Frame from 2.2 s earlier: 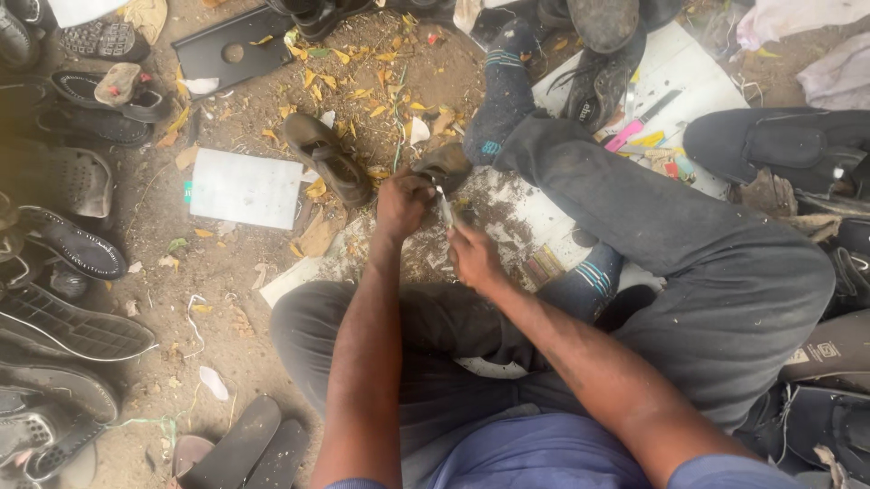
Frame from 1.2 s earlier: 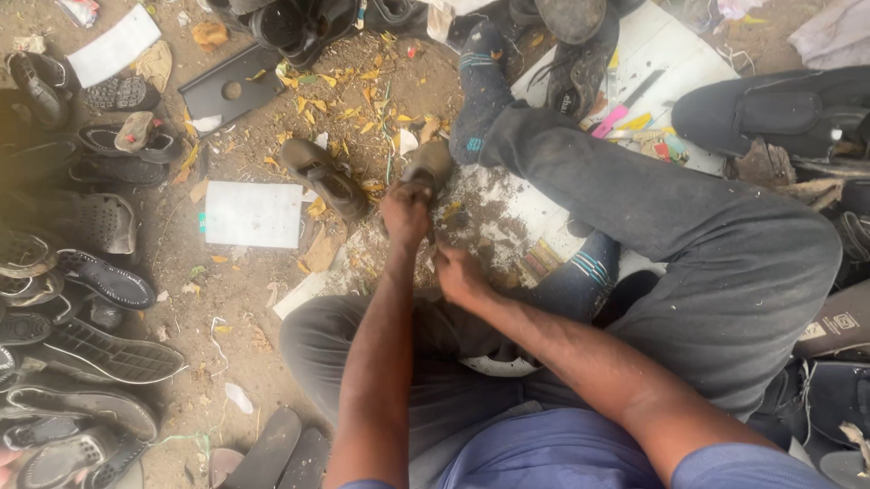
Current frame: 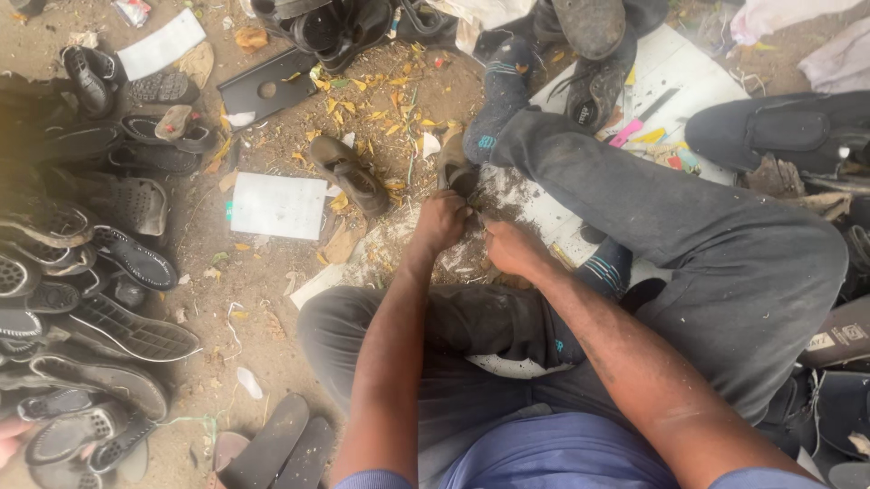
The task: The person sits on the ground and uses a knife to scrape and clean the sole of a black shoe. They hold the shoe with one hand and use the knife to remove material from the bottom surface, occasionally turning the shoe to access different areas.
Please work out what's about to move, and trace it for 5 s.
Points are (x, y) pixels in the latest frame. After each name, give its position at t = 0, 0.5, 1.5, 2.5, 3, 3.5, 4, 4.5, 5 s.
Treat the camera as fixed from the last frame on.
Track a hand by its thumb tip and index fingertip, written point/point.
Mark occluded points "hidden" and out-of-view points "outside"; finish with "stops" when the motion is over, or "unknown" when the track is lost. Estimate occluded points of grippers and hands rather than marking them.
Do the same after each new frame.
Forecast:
knife with yellow handle: (478, 217) (479, 216) (485, 235) (503, 250) (501, 229) (496, 223) (491, 209) (478, 235) (487, 231)
small dark brown strap shoe: (457, 171) (455, 175) (461, 176) (466, 193) (434, 208) (430, 211) (428, 219) (431, 209) (448, 211)
left hand: (472, 215)/(466, 214) (460, 199)/(457, 201) (461, 189)/(471, 193) (482, 226)/(488, 223) (480, 207)/(478, 204) (480, 213)/(479, 203) (470, 198)/(471, 194) (454, 194)/(454, 190) (458, 189)/(462, 189)
right hand: (488, 231)/(482, 213) (480, 226)/(477, 207) (484, 260)/(491, 232) (501, 262)/(500, 240) (514, 249)/(509, 224) (501, 232)/(497, 221) (497, 211)/(493, 207) (481, 243)/(484, 228) (486, 235)/(488, 217)

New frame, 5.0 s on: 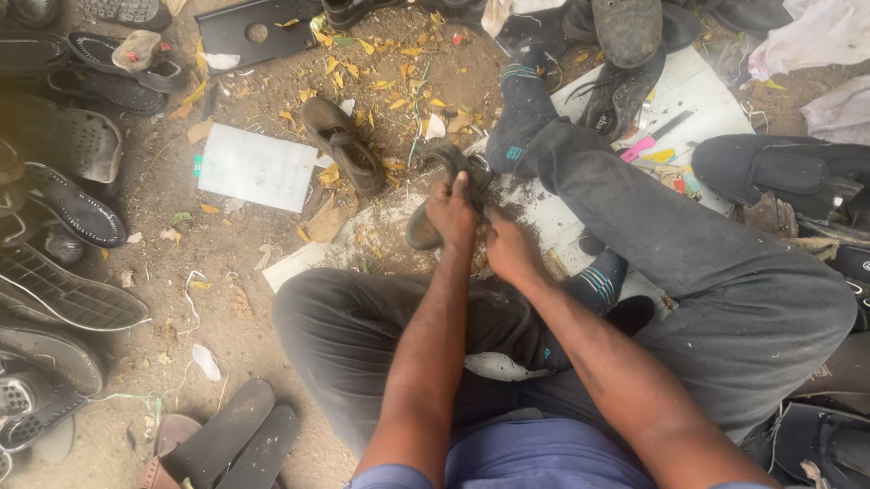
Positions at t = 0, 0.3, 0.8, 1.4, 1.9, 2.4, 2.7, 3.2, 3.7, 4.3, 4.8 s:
knife with yellow handle: (487, 221) (482, 222) (480, 220) (478, 230) (470, 211) (476, 236) (485, 231) (500, 226) (487, 223) (487, 245) (494, 275)
small dark brown strap shoe: (446, 197) (448, 193) (445, 188) (446, 182) (444, 181) (450, 176) (453, 175) (454, 176) (456, 173) (467, 182) (480, 196)
left hand: (460, 174)/(462, 175) (448, 178)/(451, 176) (431, 180)/(433, 178) (424, 176)/(427, 174) (423, 174)/(427, 173) (450, 209)/(436, 198) (462, 216)/(448, 202) (475, 212)/(469, 210) (470, 210)/(467, 212) (474, 208)/(475, 213) (462, 206)/(467, 208)
right hand: (486, 227)/(489, 207) (483, 237)/(485, 216) (479, 238)/(485, 216) (483, 251)/(490, 228) (471, 226)/(473, 203) (488, 254)/(487, 242) (493, 249)/(490, 235) (509, 240)/(505, 226) (494, 239)/(491, 224) (488, 261)/(488, 258) (485, 289)/(490, 277)

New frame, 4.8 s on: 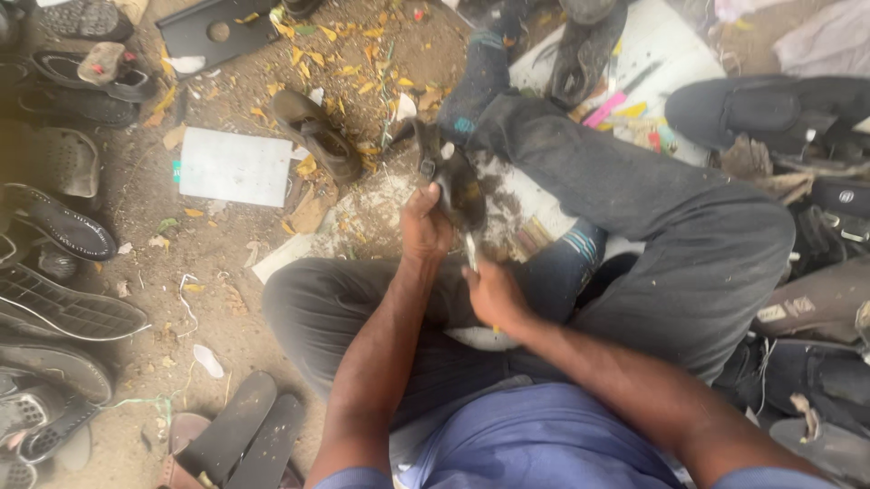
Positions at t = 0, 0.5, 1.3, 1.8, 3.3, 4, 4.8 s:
knife with yellow handle: (472, 253) (498, 290) (427, 173) (436, 180) (462, 190) (459, 202) (470, 168)
small dark brown strap shoe: (451, 177) (441, 187) (404, 155) (407, 159) (418, 140) (424, 158) (11, 92)
left hand: (434, 187)/(440, 189) (435, 209)/(429, 210) (420, 185)/(415, 192) (419, 190)/(415, 196) (423, 165)/(416, 144) (656, 263)/(649, 196) (97, 194)/(108, 164)
right hand: (464, 268)/(468, 256) (497, 305)/(491, 277) (444, 192)/(427, 167) (450, 197)/(437, 175) (472, 201)/(461, 178) (477, 223)/(468, 195) (485, 195)/(481, 166)

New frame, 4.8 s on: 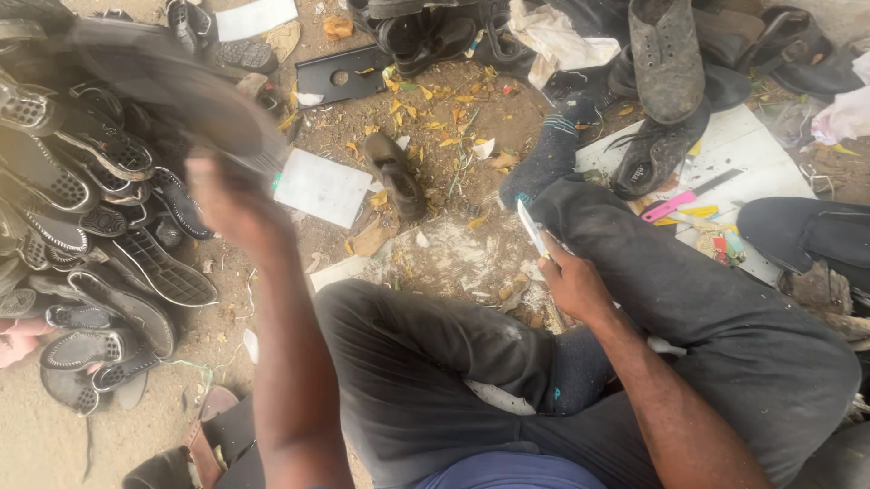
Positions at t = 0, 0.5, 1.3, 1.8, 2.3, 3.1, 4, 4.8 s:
knife with yellow handle: (533, 231) (523, 236) (519, 254) (520, 252) (494, 243) (491, 251) (468, 265) (520, 296)
small dark brown strap shoe: (396, 175) (405, 157) (456, 197) (487, 209) (484, 213) (487, 206) (485, 210) (494, 219)
left hand: (226, 185)/(241, 164) (413, 176)/(410, 175) (481, 223)/(465, 224) (485, 234)/(478, 232) (480, 238)/(475, 235) (471, 225)/(468, 226) (464, 216)/(465, 218) (488, 258)/(479, 257)
right hand: (541, 259)/(544, 232) (535, 264)/(538, 234) (530, 287)/(534, 252) (526, 274)/(529, 244) (508, 274)/(506, 245) (498, 271)/(494, 253) (467, 279)/(471, 257) (522, 323)/(524, 295)

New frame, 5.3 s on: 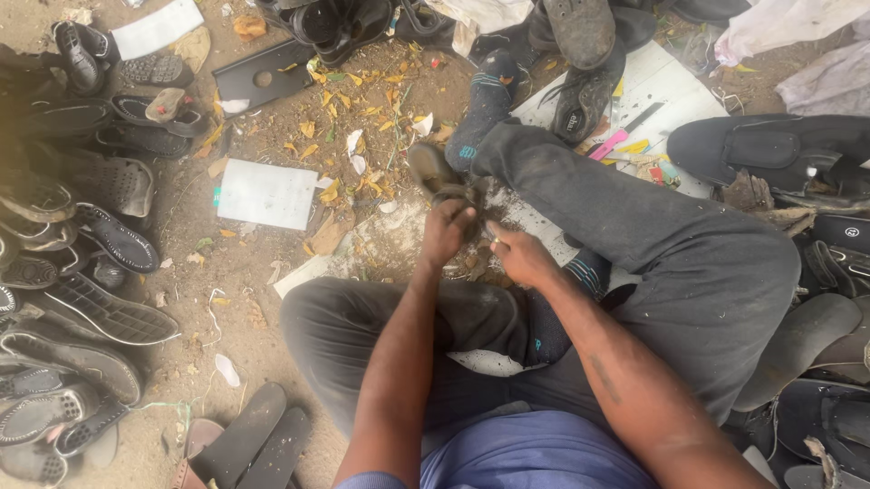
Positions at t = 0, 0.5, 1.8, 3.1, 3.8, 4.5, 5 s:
knife with yellow handle: (488, 228) (491, 234) (474, 247) (466, 220) (450, 211) (454, 241) (468, 222)
small dark brown strap shoe: (440, 179) (441, 180) (448, 181) (418, 210) (424, 203) (429, 195) (426, 195)
left hand: (470, 209)/(471, 208) (469, 207)/(469, 213) (446, 183)/(449, 186) (449, 193)/(447, 191) (432, 189)/(436, 193) (426, 174)/(430, 176) (442, 205)/(439, 208)
right hand: (494, 245)/(493, 220) (501, 251)/(495, 229) (469, 258)/(478, 234) (470, 236)/(469, 213) (451, 231)/(453, 206) (468, 268)/(464, 248) (477, 245)/(476, 216)

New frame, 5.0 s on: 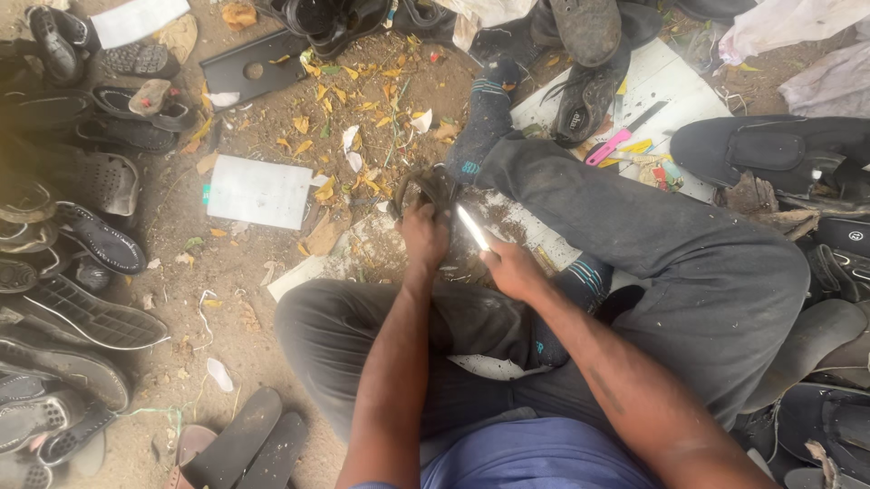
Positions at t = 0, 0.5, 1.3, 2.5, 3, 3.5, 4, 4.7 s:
knife with yellow handle: (474, 230) (460, 232) (456, 275) (490, 238) (490, 239) (482, 257) (472, 239) (498, 253)
small dark brown strap shoe: (430, 201) (428, 216) (427, 213) (438, 178) (440, 184) (442, 184) (442, 183) (460, 175)
left hand: (446, 212)/(444, 214) (440, 212)/(437, 210) (424, 204)/(431, 203) (464, 210)/(449, 198) (460, 210)/(458, 201) (453, 210)/(452, 205) (443, 210)/(443, 206) (493, 202)/(461, 188)
right hand: (484, 254)/(482, 224) (467, 249)/(467, 223) (462, 288)/(454, 262) (499, 264)/(495, 239) (499, 253)/(492, 227) (488, 279)/(486, 247) (469, 256)/(475, 232) (495, 268)/(495, 251)

